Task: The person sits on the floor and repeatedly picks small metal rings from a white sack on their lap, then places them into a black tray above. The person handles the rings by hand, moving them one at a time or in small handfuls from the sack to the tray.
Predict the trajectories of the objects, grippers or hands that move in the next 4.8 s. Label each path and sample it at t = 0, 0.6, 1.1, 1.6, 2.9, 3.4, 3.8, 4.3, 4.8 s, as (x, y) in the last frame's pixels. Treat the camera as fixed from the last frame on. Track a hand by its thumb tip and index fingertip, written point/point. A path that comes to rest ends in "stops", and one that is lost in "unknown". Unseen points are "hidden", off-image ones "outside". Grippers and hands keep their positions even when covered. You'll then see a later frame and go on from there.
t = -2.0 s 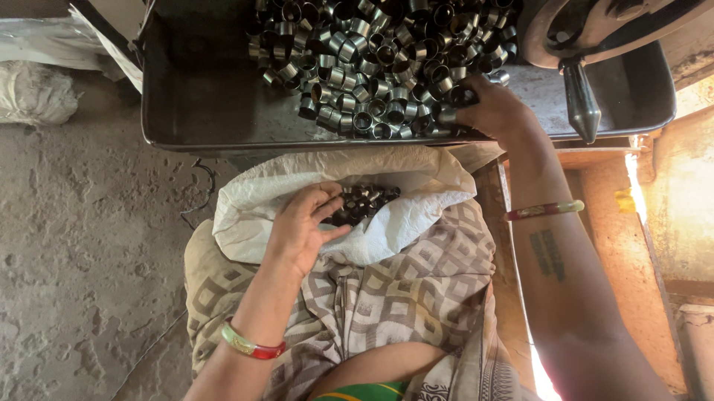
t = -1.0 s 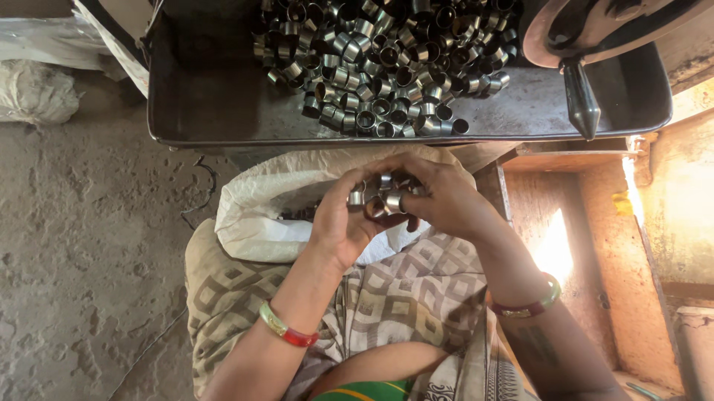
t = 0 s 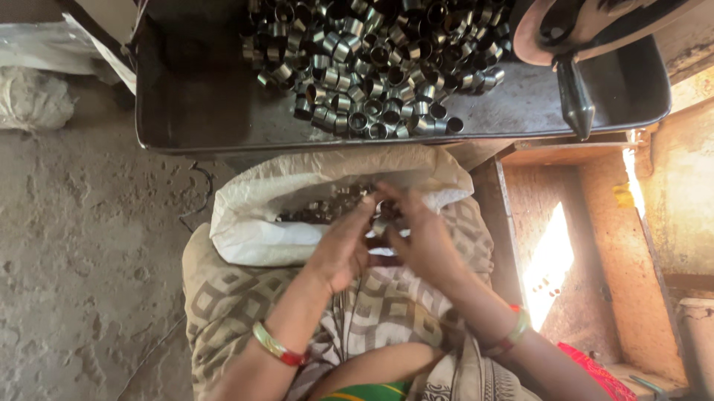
handful of shiny metal rings: (382, 221) (388, 236) (367, 242) (358, 241) (349, 211) hidden hidden hidden hidden
handful of shiny metal rings: hidden hidden (482, 80) (478, 84) (440, 223) (536, 101) (494, 85) (515, 78) (515, 76)
handful of shiny metal rings: hidden hidden hidden hidden hidden hidden (272, 57) (255, 70) (257, 99)
left hand: (364, 203)/(383, 202) (383, 235)/(391, 222) (363, 225)/(386, 222) (349, 220)/(376, 217) (327, 193)/(337, 186) (330, 126)/(309, 63) (281, 101)/(299, 60) (249, 75)/(241, 56) (250, 99)/(259, 77)
right hand: (395, 228)/(389, 184) (388, 243)/(388, 212) (485, 126)/(489, 103) (472, 93)/(478, 73) (451, 178)/(428, 202) (501, 100)/(515, 87) (482, 93)/(488, 79) (496, 71)/(506, 72) (498, 68)/(508, 58)

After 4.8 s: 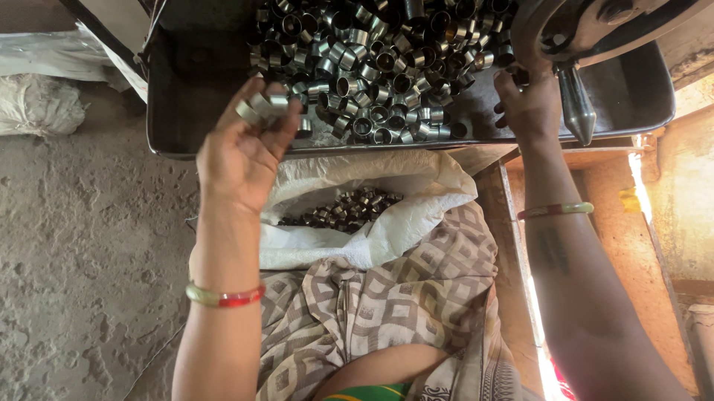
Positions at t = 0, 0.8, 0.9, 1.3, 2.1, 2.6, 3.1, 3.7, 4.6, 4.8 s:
handful of shiny metal rings: (263, 107) (346, 202) (346, 201) (363, 208) (348, 203) hidden hidden hidden hidden hidden
handful of shiny metal rings: hidden hidden hidden hidden hidden hidden (243, 98) (265, 100) (280, 111) (267, 95)
left hand: (256, 106)/(265, 84) (321, 182)/(351, 179) (325, 182)/(348, 181) (331, 187)/(358, 186) (337, 203)/(345, 190) (321, 182)/(313, 165) (257, 91)/(231, 76) (285, 95)/(252, 66) (292, 120)/(281, 106) (269, 80)/(270, 77)
right hand: (502, 72)/(514, 62) (360, 194)/(345, 160) (363, 195)/(344, 164) (383, 179)/(361, 156) (609, 173)/(592, 157) (658, 132)/(635, 128) (560, 73)/(571, 72) (502, 67)/(531, 61) (450, 111)/(480, 86) (459, 108)/(469, 81)

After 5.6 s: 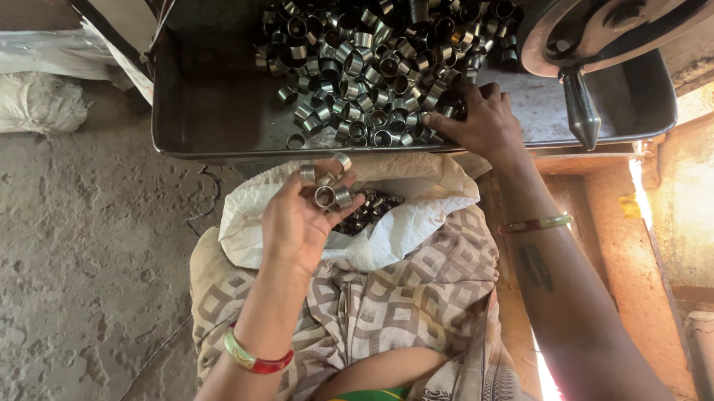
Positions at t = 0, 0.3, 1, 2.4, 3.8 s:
handful of shiny metal rings: (327, 186) (339, 204) (335, 208) hidden hidden
handful of shiny metal rings: (452, 106) (450, 108) (467, 96) (361, 218) hidden
left hand: (301, 171)/(329, 168) (334, 195)/(340, 202) (325, 199)/(342, 195) (335, 197)/(361, 192) (338, 133)/(314, 113)
right hand: (424, 121)/(461, 78) (419, 128)/(458, 77) (453, 96)/(461, 75) (385, 197)/(376, 174) (443, 121)/(455, 100)

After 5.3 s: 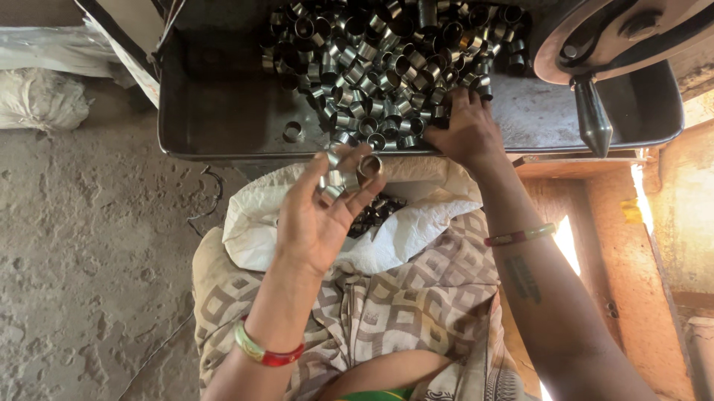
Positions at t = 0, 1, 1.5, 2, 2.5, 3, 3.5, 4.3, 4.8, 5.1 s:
handful of shiny metal rings: (346, 173) (343, 212) hidden hidden hidden hidden hidden hidden hidden hidden
handful of shiny metal rings: (453, 105) (471, 105) (384, 199) (390, 218) (380, 222) (345, 208) hidden hidden hidden hidden
few shiny metal rings: hidden hidden hidden hidden (442, 202) (445, 210) (366, 225) (359, 229) (370, 214) (374, 211)
handful of shiny metal rings: hidden hidden hidden hidden hidden hidden hidden (492, 112) (489, 110) (415, 183)
left hand: (328, 156)/(346, 152) (337, 200)/(350, 190) (359, 187)/(380, 187) (370, 201)/(383, 197) (369, 212)/(380, 201) (344, 211)/(347, 207) (350, 210)/(368, 210) (349, 211)/(362, 212) (360, 195)/(378, 193) (369, 191)/(384, 188)
right hand: (425, 129)/(462, 80) (457, 102)/(466, 89) (399, 210)/(406, 187) (414, 204)/(413, 206) (457, 196)/(450, 190) (461, 202)/(450, 199) (391, 224)/(391, 217) (484, 100)/(494, 82) (514, 98)/(495, 87) (434, 165)/(419, 148)

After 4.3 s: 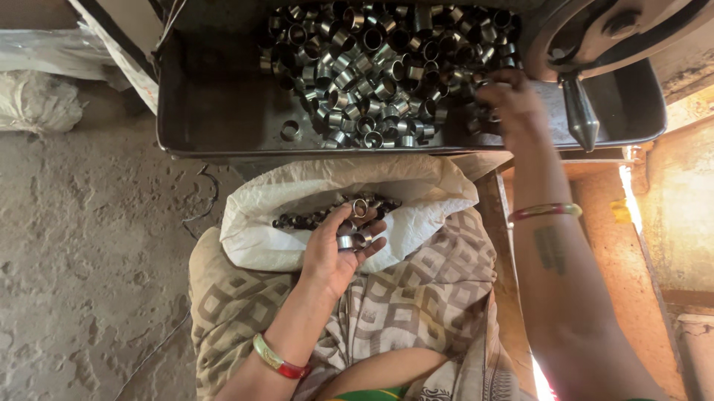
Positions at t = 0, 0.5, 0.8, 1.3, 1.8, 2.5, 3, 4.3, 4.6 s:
few shiny metal rings: (355, 226) (366, 211) (369, 208) (377, 215) (371, 225) (341, 201) hidden hidden hidden
handful of shiny metal rings: (486, 109) (483, 106) (410, 180) (409, 198) (439, 188) (412, 199) (363, 226) hidden hidden
handful of shiny metal rings: hidden hidden hidden hidden hidden hidden hidden (453, 99) (484, 94)
left hand: (344, 209)/(357, 210) (355, 192)/(373, 190) (364, 187)/(379, 185) (385, 216)/(379, 199) (358, 204)/(368, 201) (343, 202)/(341, 199) (369, 238)/(363, 206) (288, 126)/(293, 107) (289, 129)/(277, 97)
right hand: (478, 97)/(488, 79) (507, 93)/(489, 83) (429, 162)/(413, 144) (421, 192)/(411, 171) (449, 172)/(427, 164) (432, 180)/(399, 174) (370, 224)/(368, 189) (437, 104)/(457, 85) (510, 73)/(499, 69)

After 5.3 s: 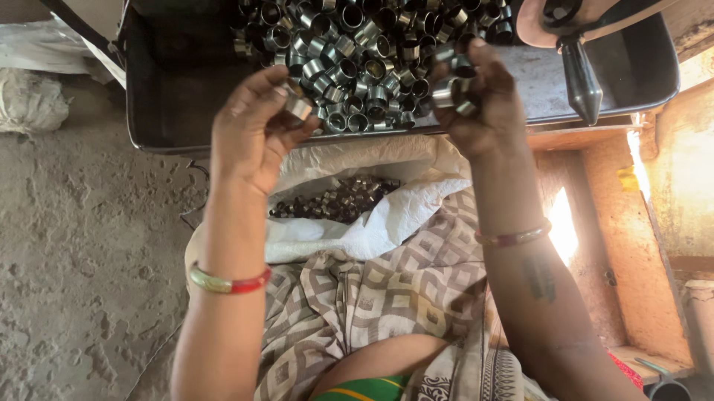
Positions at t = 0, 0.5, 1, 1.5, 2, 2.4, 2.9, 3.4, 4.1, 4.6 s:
handful of shiny metal rings: (293, 102) (362, 184) (374, 196) (386, 201) (378, 199) (357, 199) (356, 195) hidden hidden hidden
handful of shiny metal rings: (455, 82) (389, 125) (414, 133) (411, 131) (423, 126) (446, 65) (450, 77) (438, 91) (411, 86) (394, 136)
handful of shiny metal rings: hidden hidden hidden hidden hidden hidden hidden (317, 99) (340, 96) (350, 155)
left hand: (288, 93)/(292, 80) (375, 172)/(376, 160) (356, 178)/(369, 156) (377, 180)/(386, 165) (384, 187)/(379, 169) (325, 177)/(353, 172) (333, 176)/(357, 169) (361, 127)/(335, 91) (330, 88)/(334, 71) (349, 142)/(361, 123)
right hand: (474, 45)/(461, 56) (372, 132)/(387, 123) (411, 132)/(417, 130) (420, 120)/(417, 130) (448, 77)/(435, 91) (443, 28)/(446, 21) (485, 32)/(455, 46) (465, 50)/(429, 52) (420, 58)/(413, 66) (409, 104)/(394, 113)

